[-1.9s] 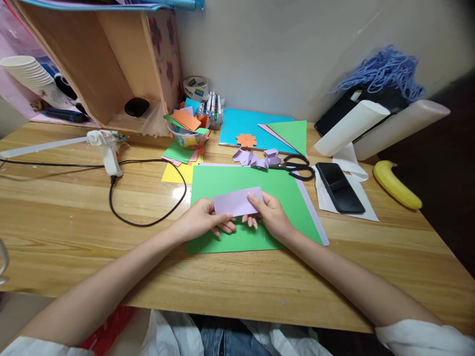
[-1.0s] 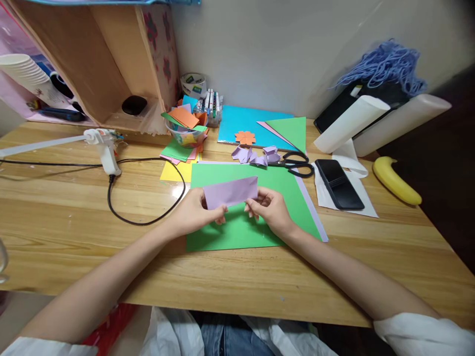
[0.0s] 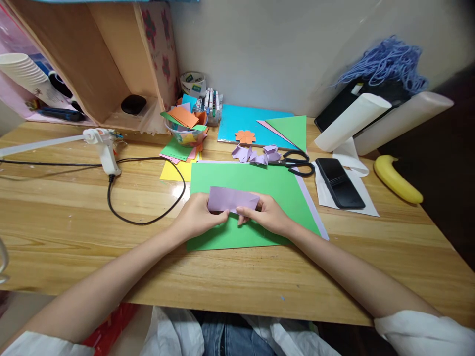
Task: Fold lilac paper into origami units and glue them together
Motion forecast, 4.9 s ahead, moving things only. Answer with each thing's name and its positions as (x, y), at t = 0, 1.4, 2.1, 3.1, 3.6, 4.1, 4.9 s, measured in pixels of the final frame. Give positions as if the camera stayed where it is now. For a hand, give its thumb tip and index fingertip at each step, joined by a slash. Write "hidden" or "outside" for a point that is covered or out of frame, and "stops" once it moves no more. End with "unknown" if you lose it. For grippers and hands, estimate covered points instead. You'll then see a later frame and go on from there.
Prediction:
folded lilac paper sheet: (233, 201) (235, 196) (231, 188) (229, 194) (228, 194) (228, 195) (229, 189)
left hand: (228, 212)/(218, 216) (219, 194)/(217, 183) (219, 200)/(222, 199) (220, 207)/(214, 212) (220, 207)/(211, 211) (220, 208)/(211, 213) (220, 212)/(239, 206)
right hand: (238, 209)/(233, 206) (238, 205)/(235, 202) (246, 202)/(241, 197) (241, 198)/(245, 199) (238, 196)/(245, 197) (243, 201)/(250, 200) (241, 200)/(248, 199)

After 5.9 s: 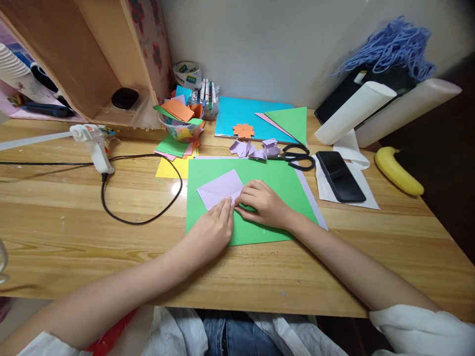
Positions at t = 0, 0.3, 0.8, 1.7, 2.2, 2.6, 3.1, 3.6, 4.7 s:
folded lilac paper sheet: (221, 191) (222, 190) (224, 188) (225, 189) (226, 189) (226, 186) (237, 205) (237, 208) (236, 210)
left hand: (223, 221)/(233, 206) (220, 218)/(224, 215) (225, 209)/(224, 210) (223, 212)/(212, 215) (224, 204)/(221, 201) (223, 200)/(223, 201) (225, 200)/(229, 190) (228, 208)/(239, 198) (230, 211)/(239, 203)
right hand: (238, 208)/(236, 207) (238, 211)/(235, 211) (238, 209)/(233, 209) (246, 200)/(256, 210) (242, 206)/(241, 200) (243, 200)/(239, 199) (246, 187)/(260, 198) (248, 196)/(244, 195) (245, 209)/(243, 203)

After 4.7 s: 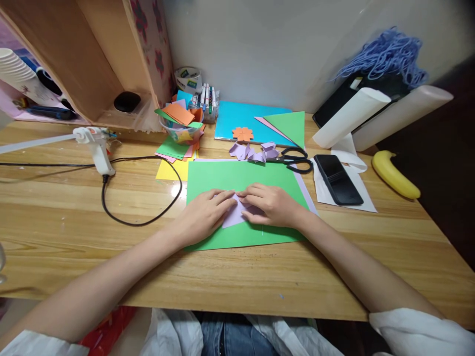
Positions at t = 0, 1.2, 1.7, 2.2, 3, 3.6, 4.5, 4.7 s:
folded lilac paper sheet: (235, 212) (234, 209) (232, 213) (224, 210) (227, 212) stops
left hand: (229, 213)/(238, 205) (229, 212)/(225, 194) (229, 209)/(217, 200) (217, 195)/(212, 194) (219, 198)/(226, 195) (221, 198)/(223, 198) (223, 197)/(219, 201) (223, 199)/(219, 204)
right hand: (244, 211)/(241, 205) (244, 201)/(237, 198) (242, 207)/(236, 203) (241, 208)/(230, 204) (238, 210)/(228, 207) stops

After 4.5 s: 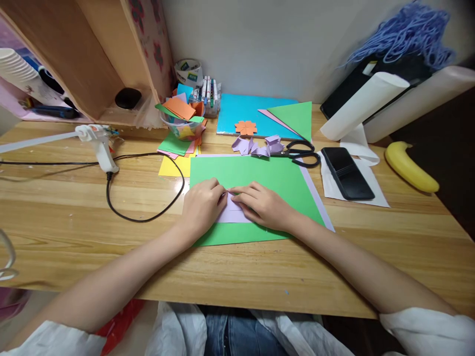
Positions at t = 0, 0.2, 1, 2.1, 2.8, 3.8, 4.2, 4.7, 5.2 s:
left hand: (225, 192)/(222, 197) (226, 195)/(222, 199) (225, 203)/(225, 198) (221, 208)/(225, 203) (215, 214)/(222, 204) (216, 211)/(218, 211) (215, 211)/(218, 212) (215, 220)/(221, 215) (214, 223)/(223, 207)
right hand: (241, 206)/(233, 202) (240, 205)/(233, 201) (238, 205)/(232, 201) (239, 202)/(225, 192) (236, 205)/(226, 192) (232, 215)/(226, 192) (232, 214)/(226, 192) (233, 203)/(225, 194) (230, 204)/(227, 193)

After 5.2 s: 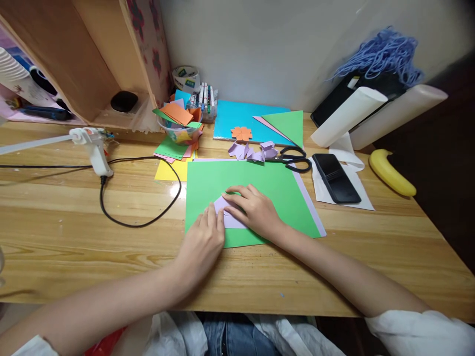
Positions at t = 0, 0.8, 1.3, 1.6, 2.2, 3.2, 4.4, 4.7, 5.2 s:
left hand: (211, 227)/(220, 211) (221, 209)/(216, 209) (226, 214)/(223, 207) (227, 215)/(224, 205) (220, 206)/(223, 201) (220, 207)/(223, 203) (217, 212)/(222, 208) (225, 222)/(218, 229) (224, 206)/(218, 202)
right hand: (227, 209)/(223, 198) (238, 199)/(232, 198) (238, 198)/(237, 198) (239, 203)/(232, 198) (236, 200)/(228, 193) (236, 201)/(227, 195) (234, 202)/(224, 194) stops

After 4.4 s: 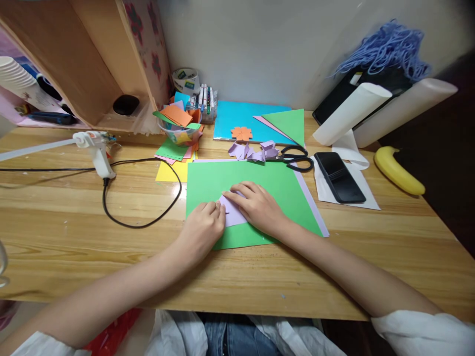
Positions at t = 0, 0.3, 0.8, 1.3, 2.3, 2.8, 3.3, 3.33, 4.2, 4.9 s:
left hand: (217, 213)/(222, 209) (224, 223)/(219, 230) (224, 206)/(218, 202) (224, 208)/(223, 200) (224, 208)/(224, 198) (224, 209)/(227, 197) (227, 212)/(226, 197) (227, 212)/(226, 197) (228, 214)/(226, 197) (226, 213)/(221, 198)
right hand: (234, 202)/(224, 195) (234, 202)/(224, 194) (234, 202)/(224, 193) (243, 194)/(245, 192) (237, 213)/(230, 211) (237, 213)/(230, 212) (235, 214)/(231, 214) (235, 214)/(231, 214) (239, 211)/(247, 216) (232, 211)/(236, 202)

